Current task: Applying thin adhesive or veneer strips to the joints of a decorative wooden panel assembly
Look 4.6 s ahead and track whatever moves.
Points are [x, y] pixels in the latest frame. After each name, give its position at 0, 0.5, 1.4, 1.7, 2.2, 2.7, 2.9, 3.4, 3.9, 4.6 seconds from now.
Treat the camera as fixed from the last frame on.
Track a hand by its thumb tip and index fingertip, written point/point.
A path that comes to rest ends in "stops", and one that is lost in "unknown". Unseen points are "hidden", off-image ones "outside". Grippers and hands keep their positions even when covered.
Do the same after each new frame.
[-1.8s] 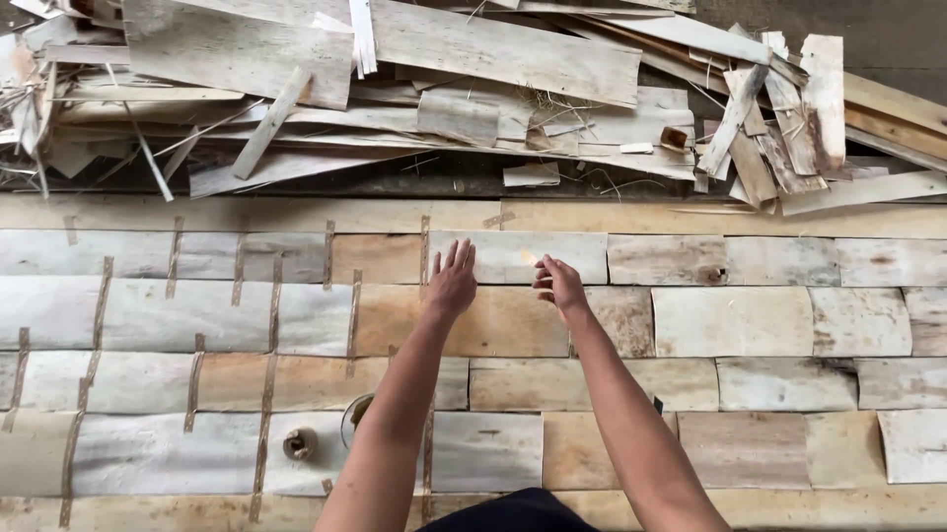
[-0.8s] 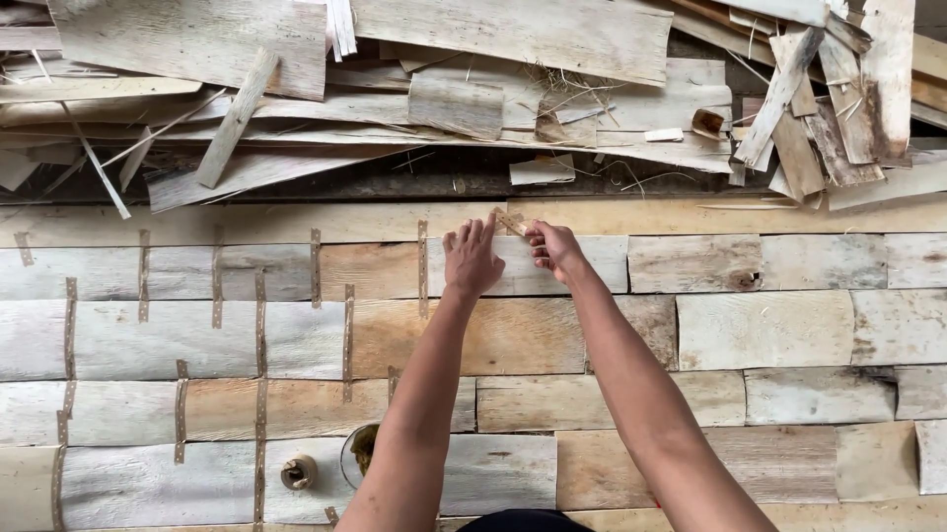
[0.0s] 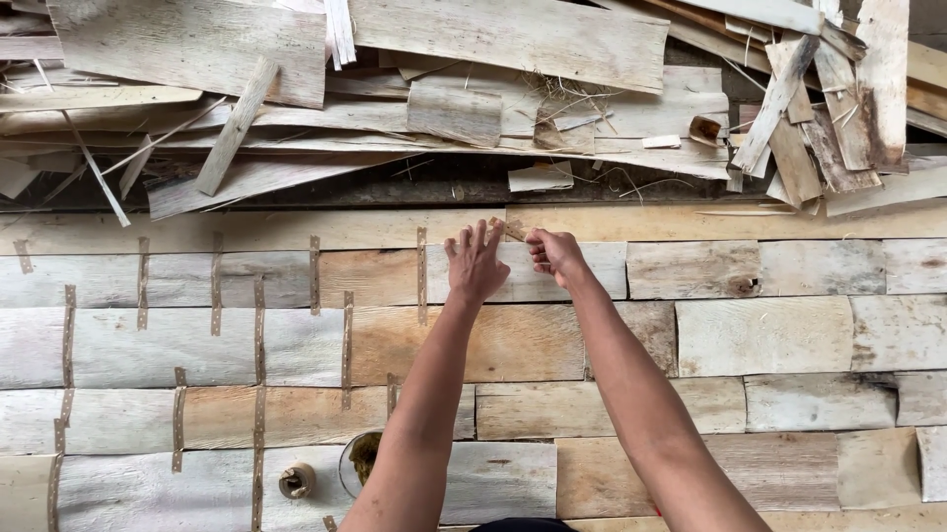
left hand: [499, 266]/[500, 224] [499, 271]/[501, 226] [498, 273]/[502, 229] [500, 274]/[510, 234] [500, 275]/[516, 240] [498, 274]/[504, 235] stops
right hand: [533, 229]/[528, 241] [542, 235]/[536, 240] [504, 269]/[509, 229] [521, 272]/[512, 241] [525, 267]/[522, 240] [517, 263]/[518, 236] [512, 253]/[522, 227] [515, 255]/[510, 236] [529, 254]/[512, 231] [523, 257]/[511, 232]

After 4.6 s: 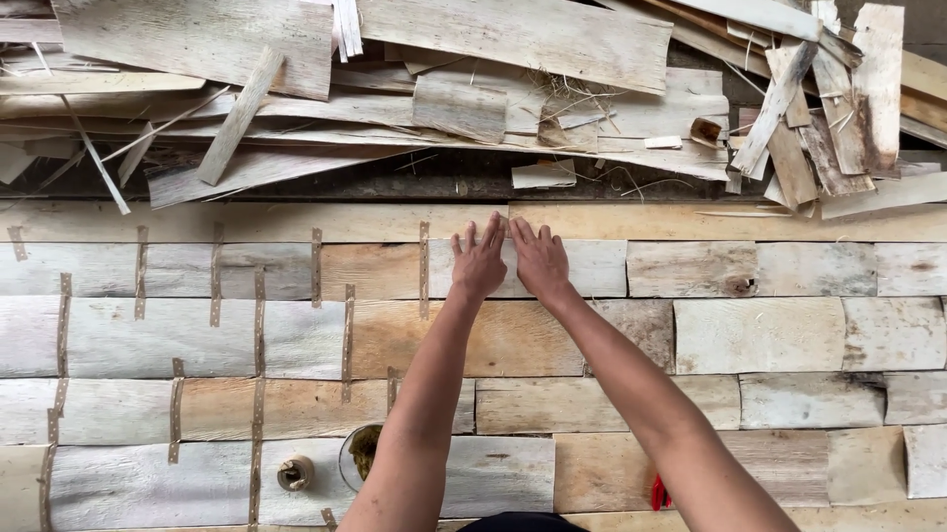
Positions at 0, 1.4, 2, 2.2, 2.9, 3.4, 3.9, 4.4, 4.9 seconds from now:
small roll of brown tape: [294, 473] [294, 473] [290, 471] [292, 465] [339, 503] [350, 508] stops
clear cup with brown sponge: [365, 457] [365, 457] [365, 457] [365, 457] [392, 475] stops
left hand: [499, 266]/[503, 227] [441, 485]/[428, 482] [306, 495]/[303, 453] [304, 481]/[299, 450] [359, 525]/[343, 479] [370, 512]/[363, 471] [373, 520]/[370, 475] [357, 515]/[373, 487] [362, 514]/[377, 483]
right hand: [523, 250]/[511, 225] [457, 464]/[454, 456] [431, 465]/[426, 465] [415, 480]/[416, 479] [411, 477]/[416, 457] outside/[354, 505] [359, 531]/[363, 519] [362, 520]/[370, 487] [364, 524]/[373, 490]

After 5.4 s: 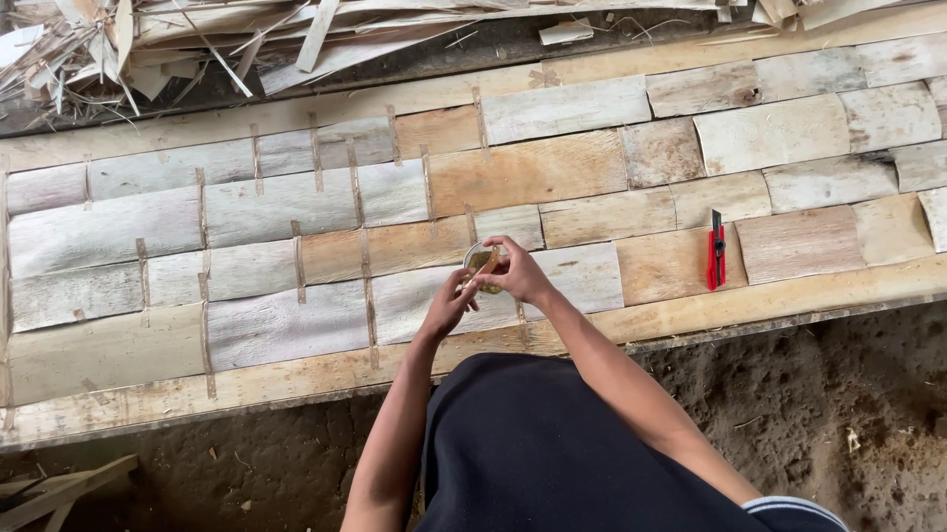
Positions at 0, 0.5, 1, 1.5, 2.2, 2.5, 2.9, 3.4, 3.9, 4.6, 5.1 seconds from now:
small roll of brown tape: [463, 287] [453, 288] [429, 290] [411, 293] [406, 294] [405, 294] [405, 294] [407, 291] [411, 290] [407, 299] [404, 303]
longer brown tape strip: [482, 269] [475, 264] [457, 256] [440, 264] [423, 266] [424, 266] [427, 265] [427, 270] [432, 272] [461, 246] [476, 261]
left hand: [479, 280]/[477, 271] [465, 282]/[468, 272] [442, 283]/[446, 273] [428, 283]/[430, 274] [417, 283]/[421, 273] [419, 281]/[423, 272] [418, 280]/[424, 276] [419, 278]/[424, 278] [410, 282]/[427, 281] [419, 311]/[405, 287] [443, 297]/[446, 283]
right hand: [475, 282]/[480, 247] [462, 284]/[469, 246] [442, 271]/[470, 231] [425, 278]/[440, 240] [421, 243]/[436, 251] [417, 247]/[420, 257] [416, 277]/[420, 271] [420, 282]/[419, 273] [410, 281]/[410, 275] [472, 255]/[471, 247] [499, 277]/[495, 275]

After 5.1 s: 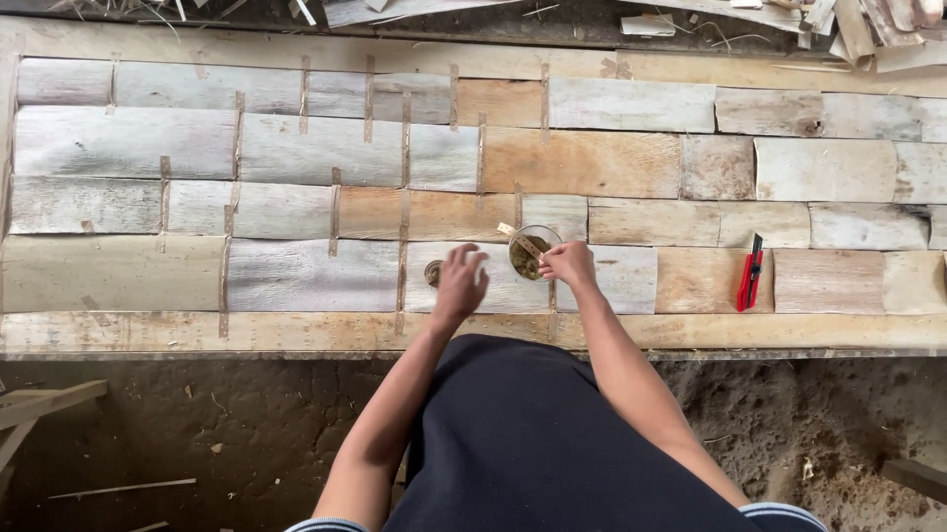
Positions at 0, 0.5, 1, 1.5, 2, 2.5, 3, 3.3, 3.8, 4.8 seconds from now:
longer brown tape strip: [522, 242] [522, 239] [519, 240] [518, 238] [517, 240] [517, 239] [518, 241] [518, 240] [517, 237] [557, 262]
left hand: [482, 273]/[489, 259] [532, 294]/[540, 246] [536, 295]/[540, 247] [543, 297]/[547, 244] [534, 296]/[540, 243] [533, 293]/[537, 241] [531, 294]/[539, 241] [530, 297]/[545, 243] [526, 291]/[541, 236] [529, 285]/[534, 237]
right hand: [544, 262]/[539, 260] [542, 258]/[539, 257] [549, 259]/[542, 268] [549, 257]/[545, 263] [550, 258]/[548, 265] [552, 255]/[548, 270] [550, 264]/[548, 270] [550, 253]/[548, 268] [548, 259]/[543, 267] [572, 265]/[571, 267]

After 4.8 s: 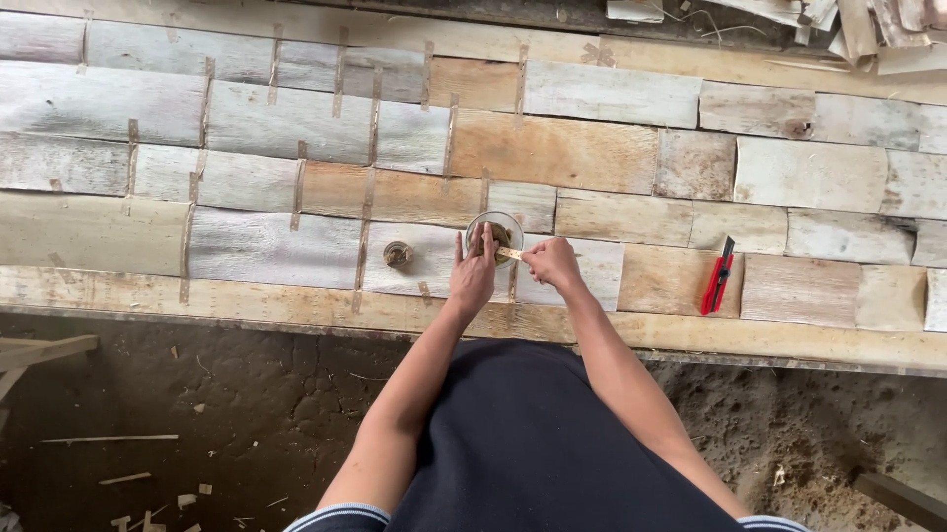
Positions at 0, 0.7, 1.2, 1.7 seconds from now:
longer brown tape strip: [512, 254] [555, 231] [570, 225] [570, 217]
left hand: [482, 275]/[490, 227] [533, 230]/[541, 220] [560, 232]/[573, 217] [566, 225]/[571, 190]
right hand: [526, 258]/[526, 260] [571, 239]/[573, 238] [576, 237]/[575, 236] [578, 211]/[579, 219]

